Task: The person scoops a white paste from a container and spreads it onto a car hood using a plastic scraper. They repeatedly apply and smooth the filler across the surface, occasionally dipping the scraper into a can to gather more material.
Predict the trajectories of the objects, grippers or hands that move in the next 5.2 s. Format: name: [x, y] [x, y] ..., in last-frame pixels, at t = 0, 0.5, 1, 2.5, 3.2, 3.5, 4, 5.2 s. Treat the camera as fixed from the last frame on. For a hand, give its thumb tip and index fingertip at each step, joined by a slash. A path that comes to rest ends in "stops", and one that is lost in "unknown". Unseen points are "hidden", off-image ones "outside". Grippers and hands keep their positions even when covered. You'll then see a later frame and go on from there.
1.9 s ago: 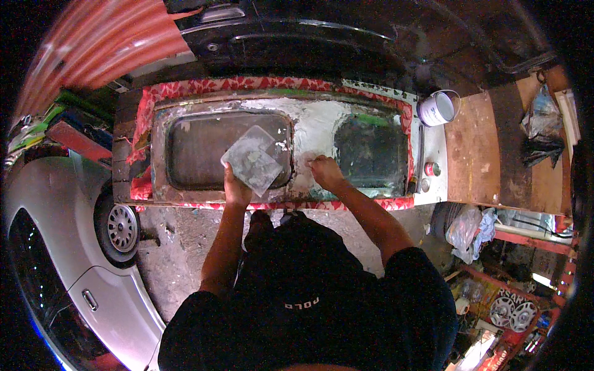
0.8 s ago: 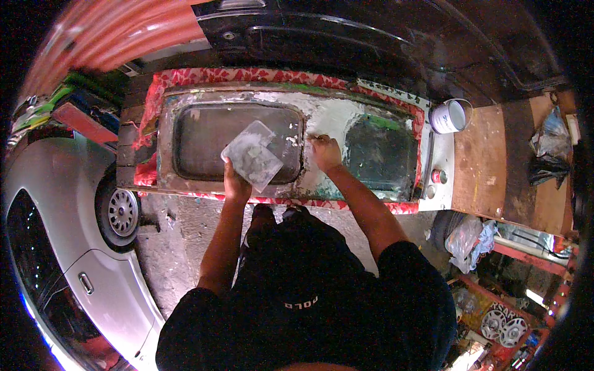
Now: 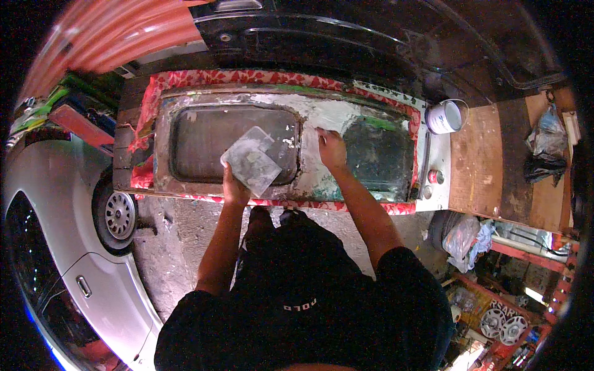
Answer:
translucent plastic mixing tray: [251, 161] [246, 163] [265, 158] [301, 163] [283, 164] [250, 163] [239, 167] [244, 161]
small plastic scraper: [316, 134] [306, 141] [330, 151] [303, 168] [304, 163] [335, 140] [321, 128] [304, 155]
left hand: [225, 162]/[242, 152] [220, 164]/[237, 154] [235, 157]/[254, 148] [276, 156]/[285, 147] [251, 162]/[266, 147] [218, 170]/[237, 154] [209, 174]/[226, 159] [214, 162]/[233, 151]
right hand: [322, 137]/[319, 130] [311, 147]/[308, 139] [331, 156]/[331, 149] [305, 177]/[304, 163] [312, 166]/[308, 156] [336, 135]/[338, 130] [324, 128]/[328, 123] [309, 159]/[308, 157]

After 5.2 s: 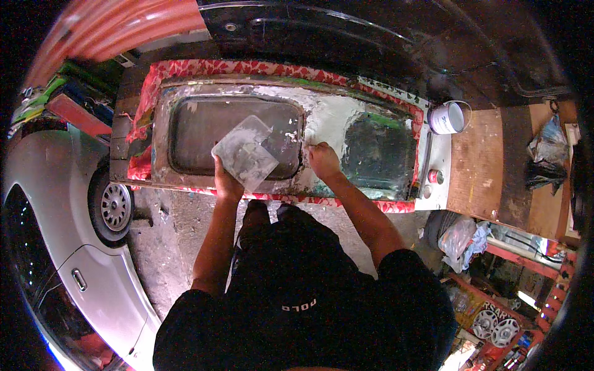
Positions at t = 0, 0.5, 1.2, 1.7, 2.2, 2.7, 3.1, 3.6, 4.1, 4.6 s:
small plastic scraper: [306, 149] [316, 129] [308, 151] [319, 123] [309, 134] [330, 134] [325, 117] [315, 132] [328, 126] [310, 121]
right hand: [311, 154]/[310, 151] [320, 133]/[316, 125] [312, 155]/[312, 153] [321, 125]/[320, 119] [313, 140]/[310, 132] [329, 131]/[331, 127] [326, 122]/[328, 115] [321, 138]/[319, 130] [333, 132]/[329, 125] [315, 126]/[313, 123]

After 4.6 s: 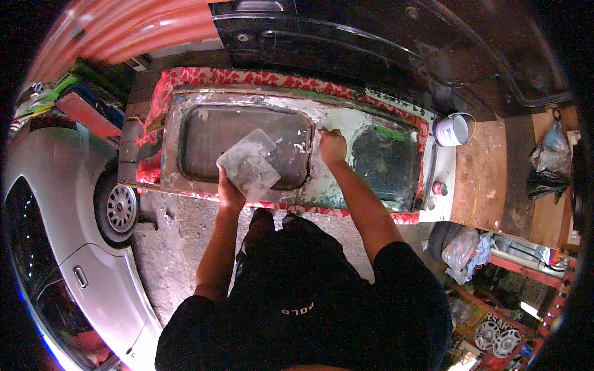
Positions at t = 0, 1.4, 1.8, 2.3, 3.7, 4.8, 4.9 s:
translucent plastic mixing tray: [250, 165] [253, 165] [248, 158] [244, 158] [242, 160] [277, 153] [283, 151]
small plastic scraper: [318, 133] [311, 163] [332, 143] [310, 163] [323, 129] [341, 136] [342, 137]
left hand: [219, 165]/[238, 154] [225, 159]/[245, 153] [221, 148]/[241, 145] [216, 149]/[240, 146] [213, 154]/[233, 149] [245, 148]/[267, 141] [251, 146]/[272, 138]
right hand: [323, 137]/[321, 135] [313, 170]/[315, 164] [335, 149]/[334, 141] [314, 170]/[314, 165] [328, 134]/[324, 127] [341, 142]/[343, 135] [340, 145]/[341, 136]

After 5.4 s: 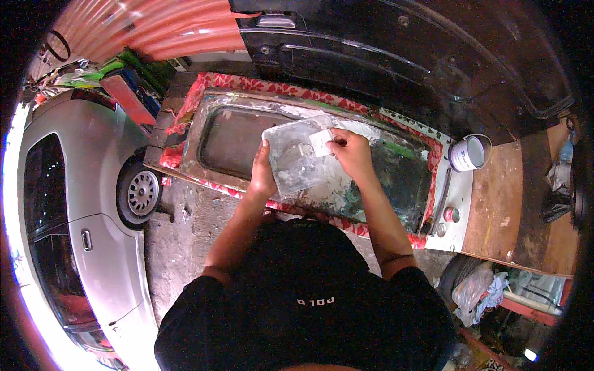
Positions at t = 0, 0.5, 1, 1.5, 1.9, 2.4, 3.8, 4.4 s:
translucent plastic mixing tray: [296, 154] [301, 153] [308, 152] [306, 156] [298, 155] [263, 159] [261, 158] [259, 156]
small plastic scraper: [321, 143] [322, 146] [310, 152] [305, 154] [311, 151] [351, 137] [344, 132] [329, 137]
left hand: [264, 139]/[284, 134] [272, 139]/[284, 133] [286, 146]/[294, 139] [284, 146]/[290, 135] [268, 146]/[282, 135] [234, 155]/[250, 147] [233, 151]/[252, 146] [232, 151]/[251, 145]
right hand: [328, 144]/[330, 131] [325, 149]/[327, 139] [311, 156]/[314, 144] [307, 158]/[309, 145] [318, 153]/[320, 144] [351, 134]/[355, 130] [345, 136]/[345, 129] [333, 141]/[331, 135]

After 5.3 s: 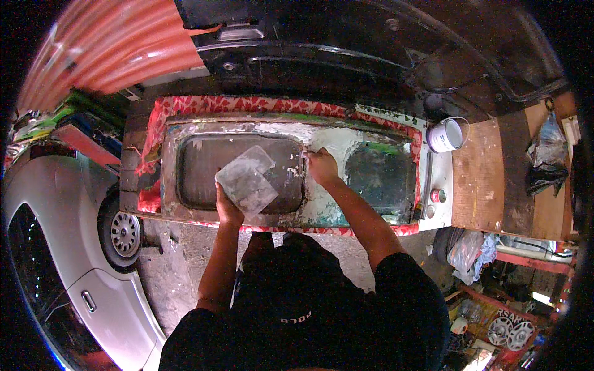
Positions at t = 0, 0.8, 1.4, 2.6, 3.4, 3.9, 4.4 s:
translucent plastic mixing tray: [247, 182] [251, 178] [249, 182] [260, 191] stops
small plastic scraper: [307, 154] [311, 156] [310, 162] [311, 156] [307, 169] [321, 157] [321, 179]
left hand: [216, 183]/[224, 170] [220, 178]/[233, 166] [219, 182]/[236, 172] [234, 190]/[251, 184] stops
right hand: [312, 160]/[310, 153] [318, 160]/[313, 154] [316, 168]/[311, 161] [317, 164]/[311, 157] [319, 175]/[310, 173] [326, 166]/[319, 160] [326, 184]/[318, 177]

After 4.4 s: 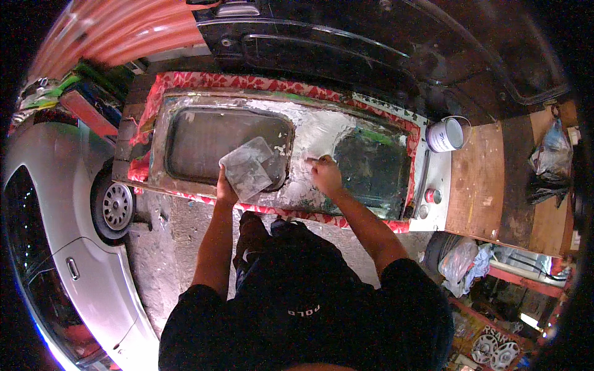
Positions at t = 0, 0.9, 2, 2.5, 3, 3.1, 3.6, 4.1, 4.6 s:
translucent plastic mixing tray: [247, 168] hidden [252, 152] [259, 152] [284, 135] [286, 131] [279, 123] [283, 126] [278, 128]
small plastic scraper: [309, 162] [313, 142] [308, 168] [302, 180] [323, 155] [325, 151] [313, 149] [316, 152] [315, 156]
right hand: [314, 168]/[307, 159] [318, 150]/[314, 141] [304, 174]/[307, 166] [305, 189]/[295, 180] [335, 175]/[321, 166] [338, 170]/[323, 161] [324, 163]/[313, 159] [324, 170]/[313, 165] [322, 176]/[308, 171]

